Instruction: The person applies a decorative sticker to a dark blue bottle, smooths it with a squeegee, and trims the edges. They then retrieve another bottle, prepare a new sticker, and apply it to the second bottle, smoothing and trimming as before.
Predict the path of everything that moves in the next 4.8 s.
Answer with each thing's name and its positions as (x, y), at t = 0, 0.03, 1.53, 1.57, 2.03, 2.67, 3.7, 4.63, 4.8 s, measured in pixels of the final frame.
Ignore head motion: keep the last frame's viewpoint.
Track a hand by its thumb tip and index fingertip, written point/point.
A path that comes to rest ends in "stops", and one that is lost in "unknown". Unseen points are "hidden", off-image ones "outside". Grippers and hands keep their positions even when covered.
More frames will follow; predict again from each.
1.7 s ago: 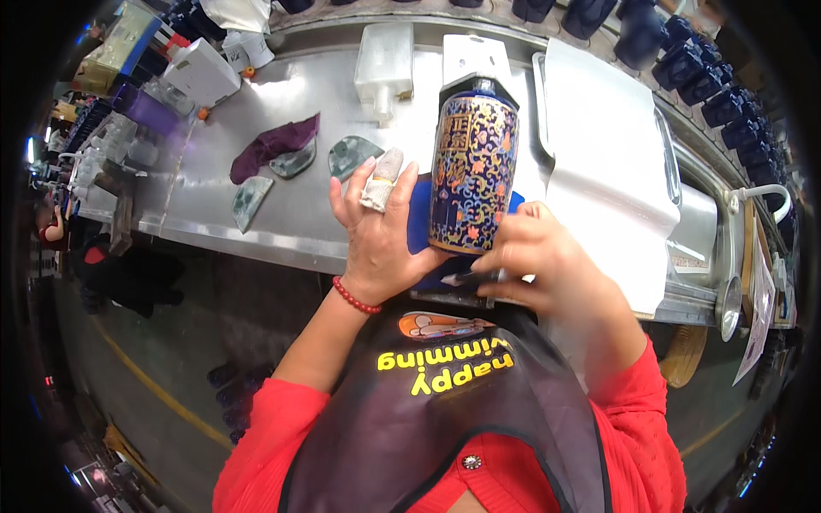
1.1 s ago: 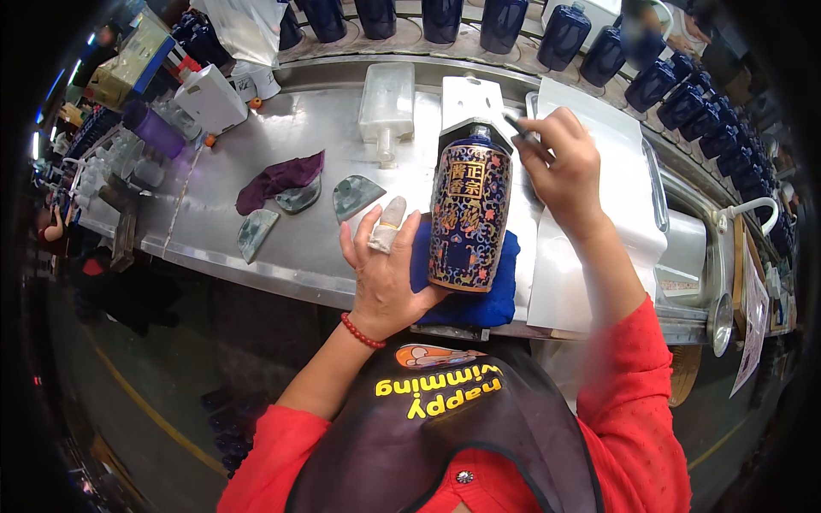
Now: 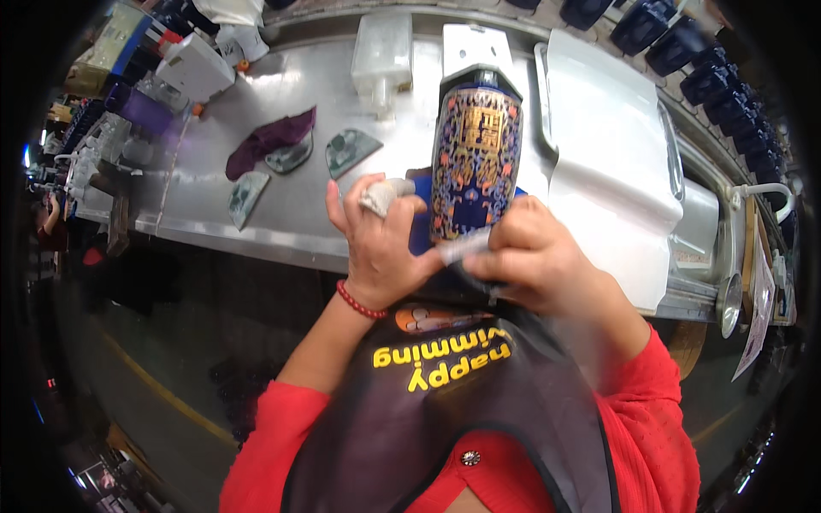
black squeegee with pale edge: (470, 256) (471, 292) (498, 108) (507, 73) (462, 260) (470, 237) (525, 248) (450, 236) (320, 252)
left hand: (456, 245)/(418, 209) (457, 245)/(417, 208) (464, 238)/(425, 203) (464, 238)/(426, 202) (468, 234)/(428, 190) (456, 222)/(421, 176) (462, 57)/(492, 85) unknown
right hand: (504, 220)/(496, 210) (505, 255)/(498, 246) (492, 139)/(494, 114) (496, 99)/(504, 79) (496, 241)/(480, 232) (500, 243)/(480, 234) (545, 229)/(526, 220) (456, 205)/(414, 217) (302, 246)/(285, 227)

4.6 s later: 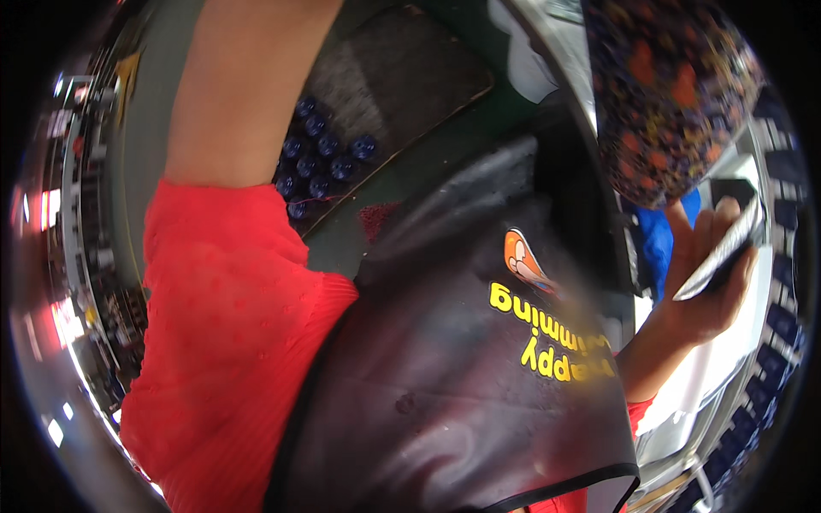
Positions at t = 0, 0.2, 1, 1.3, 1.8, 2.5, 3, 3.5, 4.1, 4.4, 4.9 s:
blue bottle with ornate pattern: hidden hidden (284, 85) (293, 103) hidden hidden hidden hidden hidden hidden hidden
black squeegee with pale edge: (721, 256) (680, 130) (654, 16) hidden hidden hidden hidden hidden hidden hidden hidden
right hand: (747, 256)/(725, 218) (697, 117)/(673, 81) (633, 61)/outside (676, 86)/(651, 34) (502, 48)/(483, 1) unknown

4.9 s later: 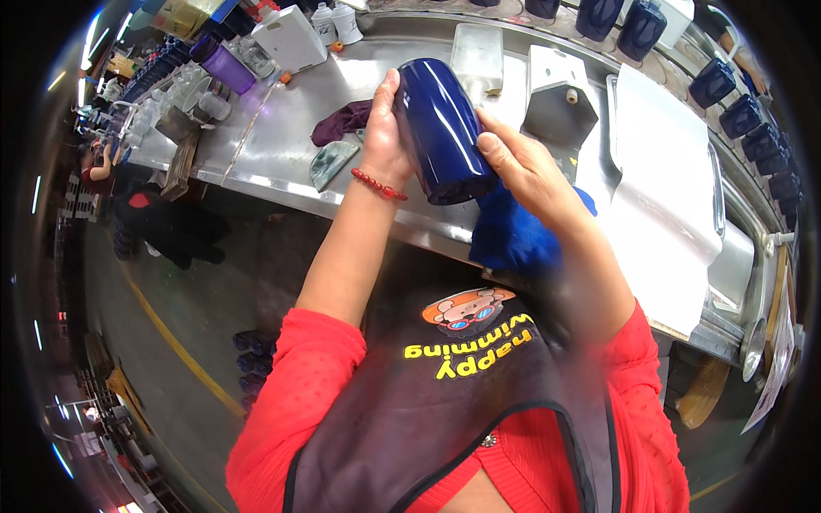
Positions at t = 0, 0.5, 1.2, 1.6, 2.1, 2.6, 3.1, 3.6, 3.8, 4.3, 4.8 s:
plain dark blue bottle: (443, 131) (444, 158) (457, 149) stops
large white paper sheet: (661, 199) (661, 199) (642, 221) (655, 226) (694, 197) (647, 133) (660, 143) (657, 138) (659, 133) (659, 115) (682, 108)
left hand: (386, 70)/(434, 78) (461, 195)/(397, 112) (588, 266)/(605, 217) (620, 237)/(614, 208) (643, 146)/(650, 133) (622, 193)/(626, 181) (648, 175)/(646, 168) (645, 153)/(638, 152) (643, 132)/(637, 130) (648, 128)/(640, 120) (661, 62)/(656, 57)
right hand: (474, 143)/(476, 112) (480, 211)/(488, 135) (699, 301)/(705, 294) (692, 293)/(698, 290) (752, 253)/(744, 248) (672, 186)/(671, 167) (690, 222)/(687, 193) (685, 232)/(682, 207) (683, 235)/(681, 211) (684, 240)/(684, 215) (684, 229)/(688, 208)

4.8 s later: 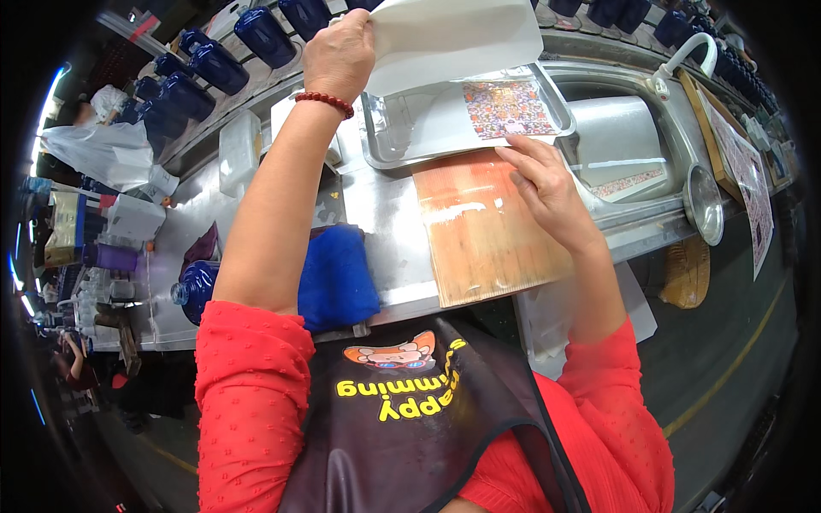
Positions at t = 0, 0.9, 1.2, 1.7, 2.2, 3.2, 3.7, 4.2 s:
black squeegee with pale edge: hidden (609, 350) (588, 324) hidden hidden hidden hidden hidden
large white paper sheet: (452, 38) (634, 335) (592, 311) stops
rectangular metal tray: (462, 109) (462, 109) (462, 109) (460, 105) (464, 107) (460, 94) (463, 87) (452, 77)
left hand: (369, 25)/(366, 22) (564, 335)/(591, 328) (512, 278)/(518, 265) (440, 285)/(441, 272) (378, 290)/(383, 266) (336, 358)/(334, 342) (327, 358)/(322, 342) (324, 361)/(317, 345)
right hand: (514, 176)/(503, 150) (633, 337)/(631, 328) (607, 310)/(599, 301) (544, 86)/(527, 73) (530, 59)/(523, 54) (560, 135)/(533, 109) (559, 114)/(543, 104) (561, 81)/(543, 73)

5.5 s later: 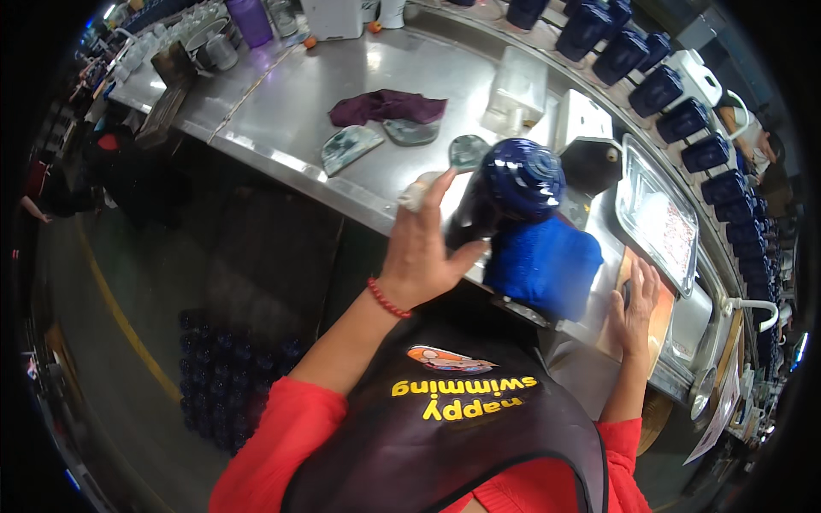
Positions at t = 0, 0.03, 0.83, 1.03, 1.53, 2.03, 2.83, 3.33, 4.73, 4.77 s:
plain dark blue bottle: (511, 190) (509, 190) (444, 108) (438, 113) (428, 126) stops
left hand: (482, 246)/(459, 183) (488, 247)/(457, 171) (453, 160)/(398, 94) (452, 169)/(389, 106) (592, 301)/(605, 292) (603, 303)/(601, 297) (563, 313)/(558, 312) (495, 299)/(496, 291) (481, 261)/(485, 248) (481, 261)/(485, 248)
right hand: (622, 288)/(640, 262) (621, 290)/(640, 265) (626, 314)/(639, 302) (627, 313)/(641, 300) (632, 328)/(645, 312) (685, 361)/(693, 354) (668, 239)/(666, 226) (657, 229)/(653, 221) (683, 338)/(676, 333) (682, 338)/(675, 334)

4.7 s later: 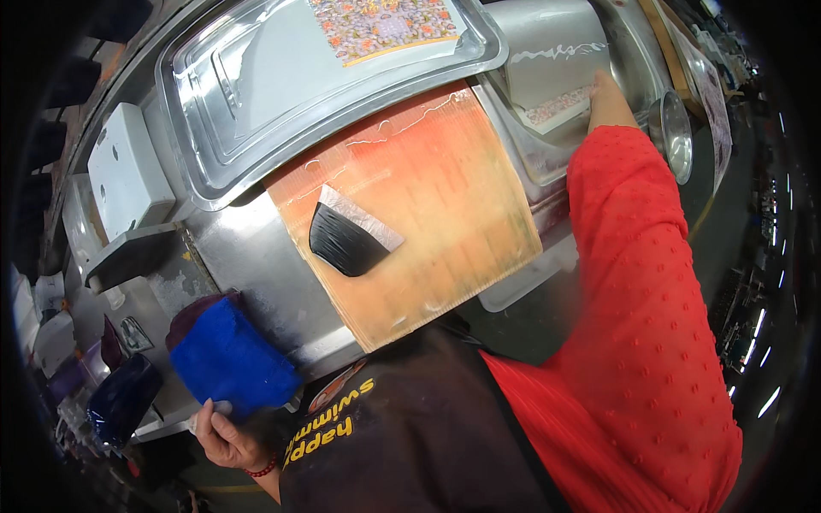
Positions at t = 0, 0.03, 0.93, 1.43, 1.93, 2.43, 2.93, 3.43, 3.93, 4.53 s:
wet white-backed decal sheets: (549, 64) (549, 64) (548, 51) (538, 46) (534, 41) (531, 37) (531, 32) (549, 20) hidden hidden
left hand: (213, 416)/(206, 399) (212, 415)/(206, 398) (213, 404)/(207, 389) (212, 400)/(203, 386) (211, 398)/(204, 384) (212, 396)/(206, 383) (213, 392)/(207, 380) (231, 367)/(223, 365) (225, 365)/(216, 365) (227, 364)/(221, 369)
right hand: (589, 63)/(576, 62) (589, 63)/(576, 63) (584, 56)/(567, 57) (584, 49)/(565, 51) (580, 29)/(566, 33) (560, 23)/(555, 28) (559, 23)/(561, 22) (579, 16)/(562, 20) (398, 51)/(383, 29) outside

